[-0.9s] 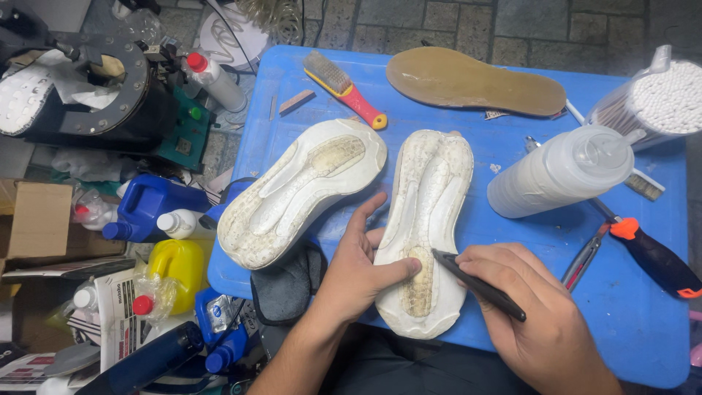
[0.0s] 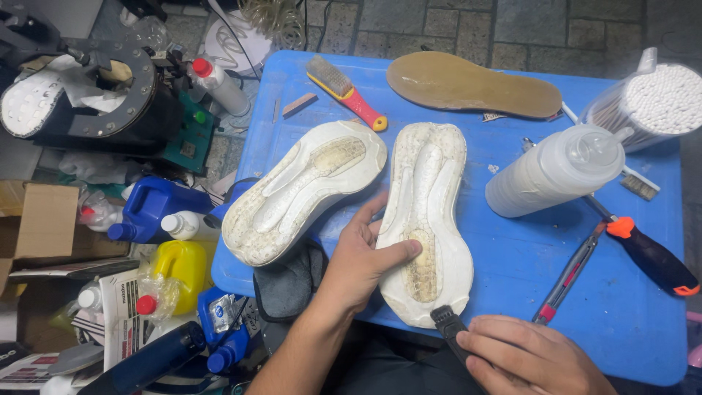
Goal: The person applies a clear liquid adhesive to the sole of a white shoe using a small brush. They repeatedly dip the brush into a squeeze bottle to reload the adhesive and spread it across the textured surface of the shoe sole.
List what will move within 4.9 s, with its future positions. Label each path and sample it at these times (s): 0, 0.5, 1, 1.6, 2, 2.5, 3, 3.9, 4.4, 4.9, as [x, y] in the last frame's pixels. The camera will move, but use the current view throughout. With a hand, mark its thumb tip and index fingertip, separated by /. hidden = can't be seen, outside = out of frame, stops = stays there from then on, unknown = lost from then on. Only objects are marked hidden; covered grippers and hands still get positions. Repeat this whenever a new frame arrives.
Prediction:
white shoe with worn sole: [426, 225] [431, 222] [443, 217] [447, 223] [423, 221] [368, 198] [381, 221] [419, 268] [388, 264] [384, 264]
small black brush: [456, 336] [533, 322] [565, 320] [622, 329] [606, 356] [534, 308] [456, 291] [502, 290] [538, 280] [525, 253]
left hand: [416, 246]/[394, 194] [423, 243]/[392, 194] [440, 238]/[405, 195] [450, 250]/[425, 219] [436, 252]/[407, 209] [392, 225]/[369, 186] [406, 249]/[390, 218] [397, 327]/[350, 203] [404, 250]/[381, 187] [395, 237]/[378, 195]
right hand: [471, 359]/[477, 355] [508, 319]/[518, 315] [541, 314]/[549, 310] [628, 331]/[631, 314] [595, 348]/[590, 339] [534, 305]/[523, 291] [465, 268]/[451, 253] [480, 275]/[468, 266] [542, 258]/[509, 238] [626, 210]/[513, 191]

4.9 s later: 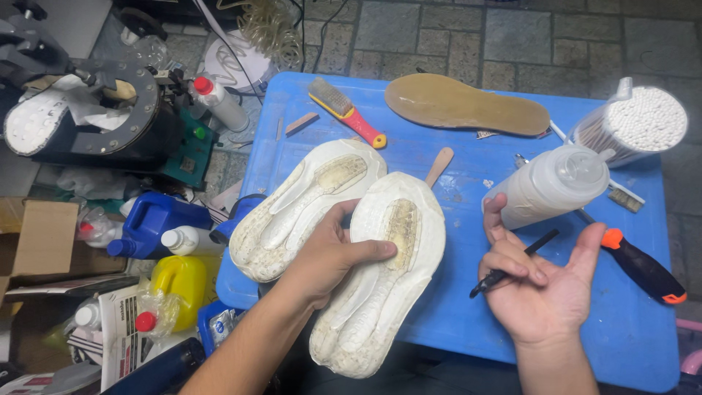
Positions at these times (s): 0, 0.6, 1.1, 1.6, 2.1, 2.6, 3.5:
white shoe with worn sole: [380, 273] [406, 281] [408, 282] [402, 288] [404, 291] [405, 289] [400, 282]
small black brush: [516, 261] [542, 243] [531, 265] [572, 250] [563, 242] [560, 239] [589, 271]
translucent squeeze bottle: [546, 187] [583, 186] [573, 209] [565, 199] [561, 190] [559, 186] [556, 224]
left hand: [389, 247]/[374, 206] [411, 250]/[402, 220] [413, 251]/[410, 221] [408, 263]/[410, 233] [410, 269]/[412, 236] [410, 269]/[412, 236] [400, 258]/[407, 227]
right hand: [609, 218]/[503, 201] [604, 203]/[559, 180] [617, 206]/[559, 187] [603, 218]/[561, 208] [578, 207]/[557, 199] [572, 204]/[555, 189] [567, 246]/[550, 236]

